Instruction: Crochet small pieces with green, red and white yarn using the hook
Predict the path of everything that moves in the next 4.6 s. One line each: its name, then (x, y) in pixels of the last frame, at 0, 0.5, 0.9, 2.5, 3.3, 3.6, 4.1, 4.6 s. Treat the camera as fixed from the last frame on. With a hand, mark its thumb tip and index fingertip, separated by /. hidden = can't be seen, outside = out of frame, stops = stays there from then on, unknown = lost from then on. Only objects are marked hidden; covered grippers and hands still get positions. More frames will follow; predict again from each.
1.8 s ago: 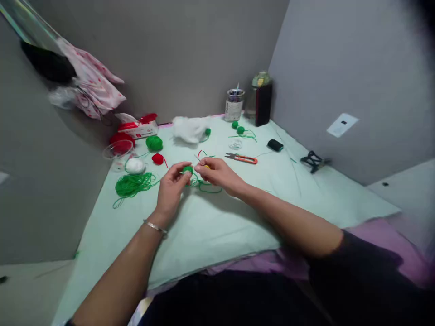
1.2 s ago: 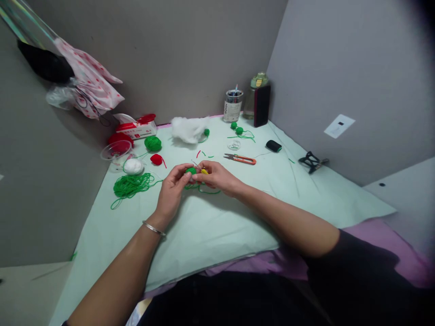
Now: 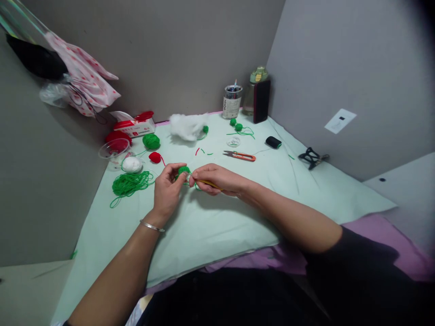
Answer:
yellow-handled crochet hook: (210, 184) (212, 181) hidden hidden (232, 163) stops
right hand: (192, 176)/(193, 186) (194, 172)/(194, 181) (189, 183)/(194, 187) (183, 174)/(176, 172) (192, 163)/(197, 165) (189, 172)/(196, 183) (193, 180)/(193, 189) (194, 173)/(198, 180)

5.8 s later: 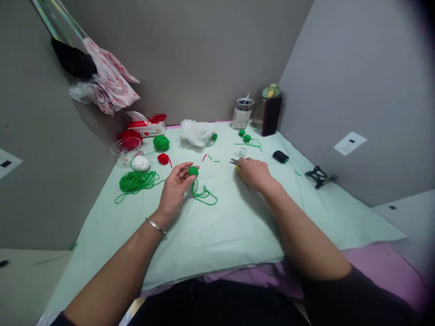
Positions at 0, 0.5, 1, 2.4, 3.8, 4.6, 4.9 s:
yellow-handled crochet hook: (238, 168) (216, 185) (219, 190) (206, 190) (217, 184) (215, 193) (214, 197)
left hand: (198, 175)/(195, 164) (197, 175)/(196, 169) (193, 173)/(194, 164) (194, 178)/(198, 177) (200, 180)/(194, 176) (195, 176)/(193, 169) (195, 177)/(196, 168)
right hand: (241, 169)/(237, 167) (211, 179)/(204, 180) (204, 184)/(194, 184) (197, 192)/(195, 192) (199, 185)/(201, 190) (206, 177)/(203, 183) (200, 185)/(198, 190)

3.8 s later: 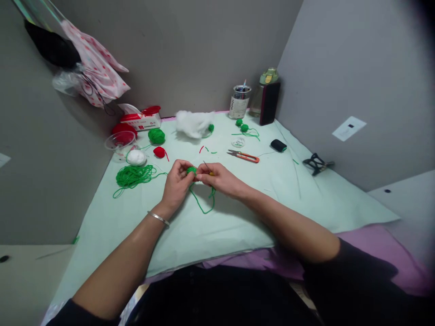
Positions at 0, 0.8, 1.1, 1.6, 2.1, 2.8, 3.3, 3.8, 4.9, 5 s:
yellow-handled crochet hook: (212, 173) (211, 182) (211, 185) (220, 174) (216, 182) (217, 180) (217, 181) (216, 181) hidden hidden
left hand: (197, 171)/(191, 167) (192, 167)/(189, 160) (192, 168)/(192, 159) (200, 172)/(196, 169) (196, 170)/(196, 162) (196, 169)/(196, 162) (201, 170)/(200, 162) (194, 168)/(194, 162) (202, 175)/(201, 170) (198, 172)/(197, 164)
right hand: (196, 176)/(198, 180) (203, 167)/(200, 173) (197, 175)/(194, 181) (204, 161)/(201, 167) (198, 173)/(197, 179) (200, 171)/(199, 177) (195, 172)/(191, 182) (201, 175)/(197, 176) unknown

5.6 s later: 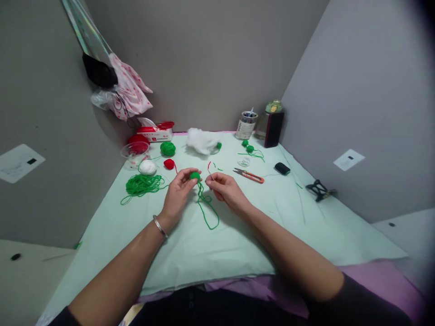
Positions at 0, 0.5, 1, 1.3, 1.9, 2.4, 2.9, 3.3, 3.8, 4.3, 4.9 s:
small green crocheted piece: (195, 176) (199, 186) (198, 188) (198, 190) (200, 192) (195, 192) (196, 189) (196, 186) (187, 185) (197, 186) (201, 190)
yellow-handled crochet hook: hidden hidden hidden (242, 171) (242, 171) (242, 171) (242, 171) (242, 171) (242, 171) (243, 171) (238, 161)
loose bundle of green yarn: (143, 185) (143, 185) (143, 185) (143, 185) (143, 185) (143, 185) (149, 185) (153, 185) stops
left hand: (199, 179)/(198, 172) (202, 187)/(197, 181) (201, 185)/(203, 187) (202, 182)/(206, 190) (211, 188)/(211, 182) (205, 186)/(205, 182) unknown
right hand: (204, 181)/(207, 184) (202, 193)/(205, 200) (225, 171)/(223, 162) (202, 196)/(200, 192) (202, 178)/(216, 196) (254, 157)/(257, 178) (279, 156)/(280, 168) (198, 197)/(193, 190) (207, 215)/(204, 222) (254, 173)/(250, 174) (235, 163)/(232, 165)

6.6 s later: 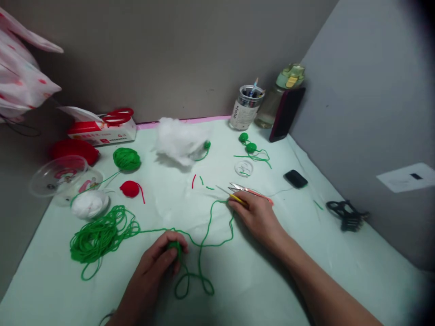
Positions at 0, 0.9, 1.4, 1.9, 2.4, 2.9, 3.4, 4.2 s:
small green crocheted piece: (174, 250) (185, 307) outside outside outside outside outside outside
yellow-handled crochet hook: (237, 198) outside hidden hidden outside hidden outside hidden
left hand: (180, 245)/(185, 250) (191, 299)/(204, 297) outside outside outside unknown
right hand: (231, 201)/(231, 206) (246, 319)/(232, 304) outside outside outside/(258, 321) outside outside/(236, 309) outside

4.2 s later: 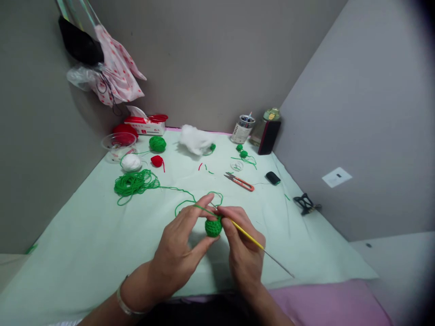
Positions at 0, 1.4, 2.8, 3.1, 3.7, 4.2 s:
small green crocheted piece: (213, 226) (210, 228) (203, 233) (200, 229) (202, 233) (206, 230)
yellow-handled crochet hook: (248, 236) (252, 224) (240, 217) (251, 226) (257, 227) (262, 263)
left hand: (216, 231)/(215, 197) (215, 235)/(200, 183) (209, 242)/(205, 196) (206, 239)/(201, 190) (203, 241)/(207, 194) (209, 239)/(208, 197)
right hand: (223, 216)/(217, 209) (236, 217)/(229, 217) (232, 213)/(223, 217) (233, 217)/(223, 219) (233, 228)/(220, 234) (227, 242)/(213, 238)

